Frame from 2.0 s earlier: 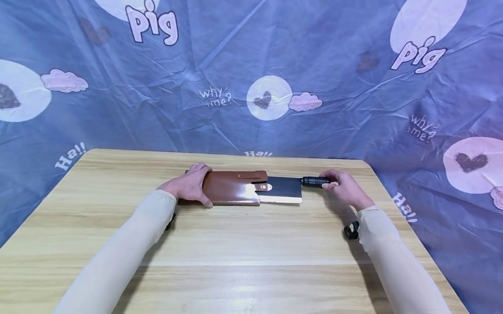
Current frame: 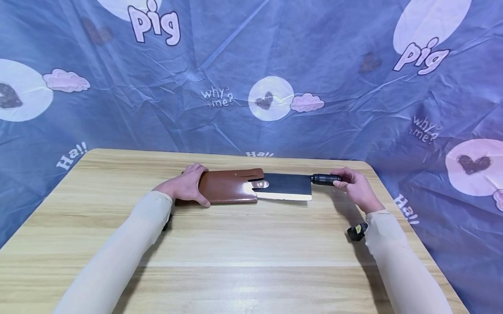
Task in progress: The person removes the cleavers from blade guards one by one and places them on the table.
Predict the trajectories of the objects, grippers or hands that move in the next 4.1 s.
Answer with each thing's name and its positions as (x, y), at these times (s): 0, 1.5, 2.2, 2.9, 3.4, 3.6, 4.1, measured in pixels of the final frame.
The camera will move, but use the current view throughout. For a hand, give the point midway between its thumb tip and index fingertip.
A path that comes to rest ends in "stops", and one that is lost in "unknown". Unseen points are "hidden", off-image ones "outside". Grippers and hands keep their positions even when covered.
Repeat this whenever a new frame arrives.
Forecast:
brown leather blade guard: (225, 187) (197, 180) (191, 185) (183, 185) stops
black-handled cleaver: (290, 186) (303, 183) (311, 182) (314, 190) stops
left hand: (212, 188) (185, 183) (177, 188) (169, 189) (165, 191) unknown
right hand: (339, 178) (357, 177) (366, 178) (369, 185) (369, 190) stops

